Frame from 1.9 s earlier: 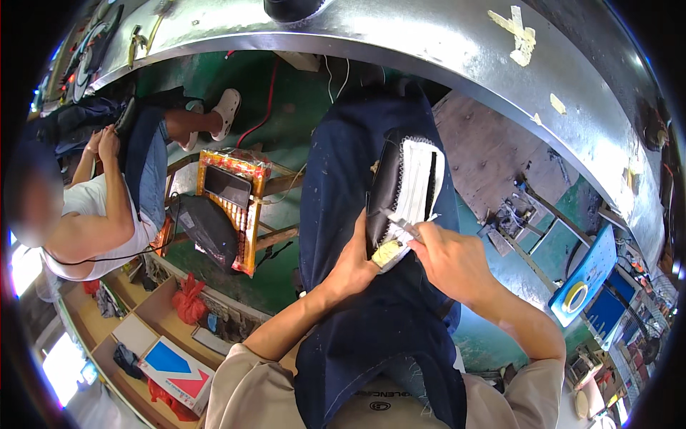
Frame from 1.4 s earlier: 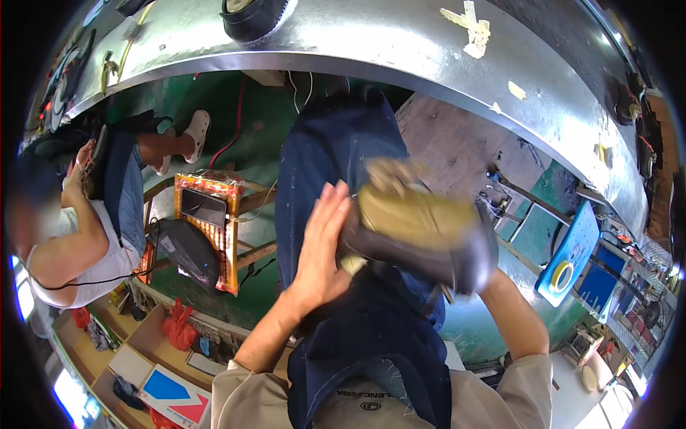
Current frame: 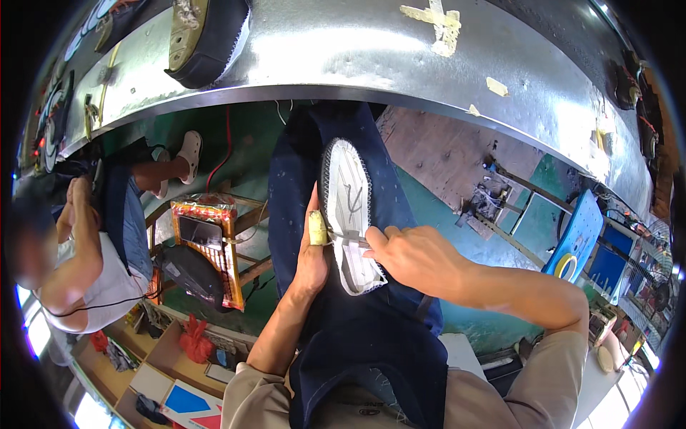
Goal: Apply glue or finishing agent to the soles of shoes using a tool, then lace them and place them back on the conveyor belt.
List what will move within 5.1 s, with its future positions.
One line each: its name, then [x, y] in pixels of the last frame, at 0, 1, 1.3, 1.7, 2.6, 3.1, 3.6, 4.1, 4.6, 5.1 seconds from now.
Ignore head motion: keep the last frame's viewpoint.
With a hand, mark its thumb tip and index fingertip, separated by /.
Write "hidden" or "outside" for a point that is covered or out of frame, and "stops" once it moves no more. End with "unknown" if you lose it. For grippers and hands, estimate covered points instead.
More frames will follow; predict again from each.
black leather shoe on a last: [347, 212] [339, 218] [343, 214] [353, 212] [349, 220] [322, 221] [318, 227] [334, 226] [331, 228] [327, 247]
metal lasting pliers: [358, 241] [377, 272] [361, 236] [366, 221] [350, 206] [407, 188] [411, 193] [496, 118] [508, 72] [508, 72]
left hand: [318, 214]/[319, 185] [344, 247]/[308, 203] [364, 261]/[301, 201] [323, 213]/[336, 194] [367, 233]/[340, 193] [288, 206]/[319, 189] [296, 202]/[296, 172] [293, 191]/[356, 202] [292, 190]/[353, 196] [304, 204]/[358, 212]
right hand: [376, 256]/[385, 245] [387, 281]/[401, 290] [372, 253]/[386, 243] [361, 239]/[373, 236] [359, 219]/[376, 213] [396, 197]/[402, 204] [408, 192]/[403, 197] [482, 137]/[478, 129] [360, 313]/[363, 261] [374, 285]/[363, 282]

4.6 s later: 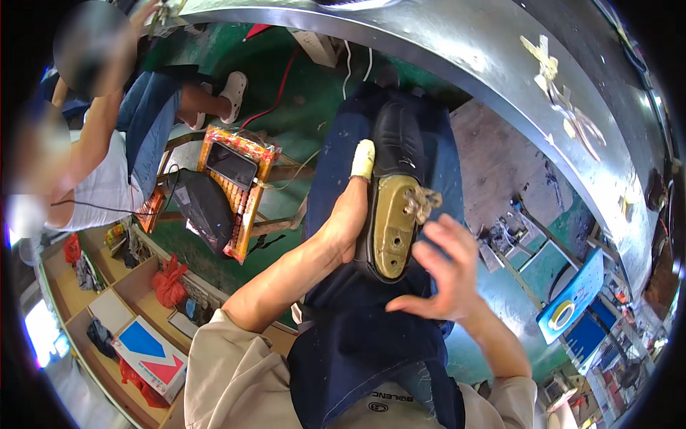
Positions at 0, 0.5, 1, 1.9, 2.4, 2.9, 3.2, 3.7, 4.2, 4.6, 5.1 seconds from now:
black leather shoe on a last: [394, 195] [392, 210] [554, 119] [622, 67] stops
metal lasting pliers: [571, 116] [571, 116] [571, 116] [565, 121] [437, 201] [471, 171] [437, 155] [452, 180] [422, 195] [462, 178] [427, 191]
black leather shoe on a last: [359, 3] [359, 3] [359, 3] [351, 198] [406, 201] [402, 201] [404, 204] [400, 200] [399, 203] stops
left hand: [361, 150]/[410, 178] [363, 169]/[409, 196] [396, 122]/[371, 59] [339, 155]/[345, 129] [398, 158]/[408, 127] [395, 146]/[399, 129] [406, 163]/[404, 137] [397, 157]/[399, 134] [390, 166]/[402, 140] [390, 163]/[408, 134] [381, 176]/[382, 136]
right hand: [391, 291]/[418, 235] [421, 262]/[406, 259] [541, 179]/[514, 144] [563, 144]/[571, 129] [441, 213]/[423, 202] [460, 182]/[450, 183] [430, 169]/[448, 149] [443, 193]/[435, 192] [413, 211]/[421, 209] [436, 198]/[445, 196] [432, 209]/[440, 209]

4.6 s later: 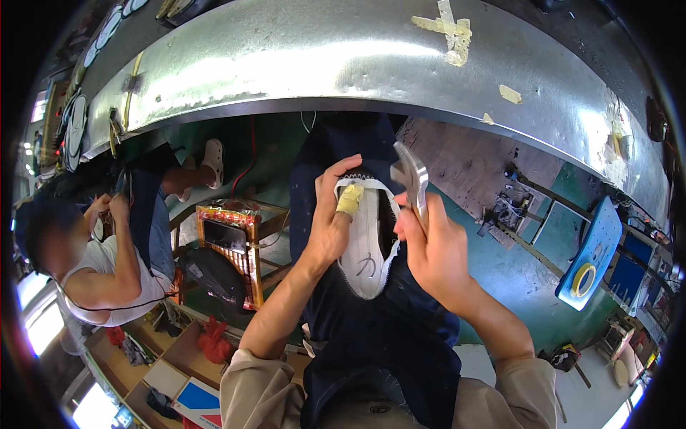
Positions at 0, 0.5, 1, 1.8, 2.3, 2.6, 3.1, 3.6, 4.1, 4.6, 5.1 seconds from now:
metal lasting pliers: [416, 193] [389, 215] [378, 273] [399, 272] [396, 216] [376, 212] [386, 190] [417, 191] [413, 222] [388, 232] [380, 233]
black leather shoe on a last: [366, 234] [363, 235] [373, 236] [369, 230] [365, 227] [367, 229] [364, 231] [336, 283] [354, 228] [372, 225] [373, 228]
left hand: [349, 200]/[357, 166] [348, 213]/[337, 174] [339, 245]/[355, 229] [366, 268]/[336, 229] [337, 237]/[333, 209] [351, 221]/[335, 184] [370, 231]/[332, 178] [304, 283]/[302, 259] [328, 185]/[338, 172] [345, 215]/[349, 192] [348, 220]/[346, 191]
right hand: [393, 223]/[405, 216] [400, 231]/[410, 227] [384, 288]/[404, 281] [406, 288]/[422, 289] [403, 238]/[415, 228] [384, 228]/[403, 222] [386, 210]/[401, 208] [417, 193]/[416, 206] [414, 238]/[407, 241] [394, 246]/[398, 231] [393, 243]/[411, 235]

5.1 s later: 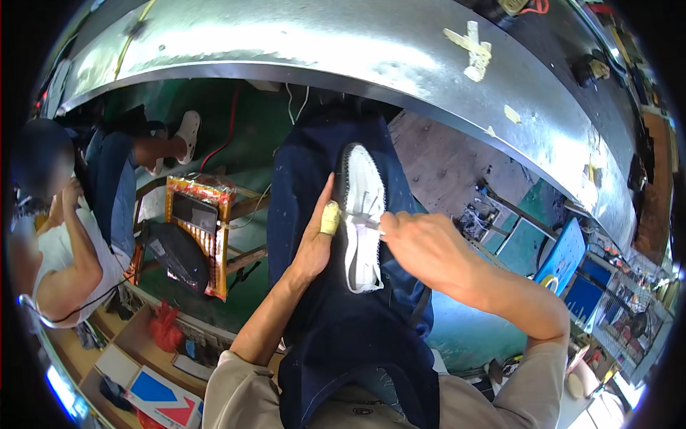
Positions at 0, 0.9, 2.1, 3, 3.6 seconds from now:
metal lasting pliers: [370, 223] [377, 257] [376, 228] [358, 189] [487, 90]
black leather shoe on a last: [360, 218] [355, 215] [357, 218] [352, 221] [346, 214]
left hand: [333, 207]/[332, 177] [351, 227]/[321, 184] [340, 200]/[338, 182] [354, 211]/[329, 180] [316, 190]/[359, 204]
right hand: [380, 235]/[397, 230] [379, 274]/[394, 276] [373, 226]/[377, 240] [374, 199]/[389, 196] [485, 112]/[491, 100]

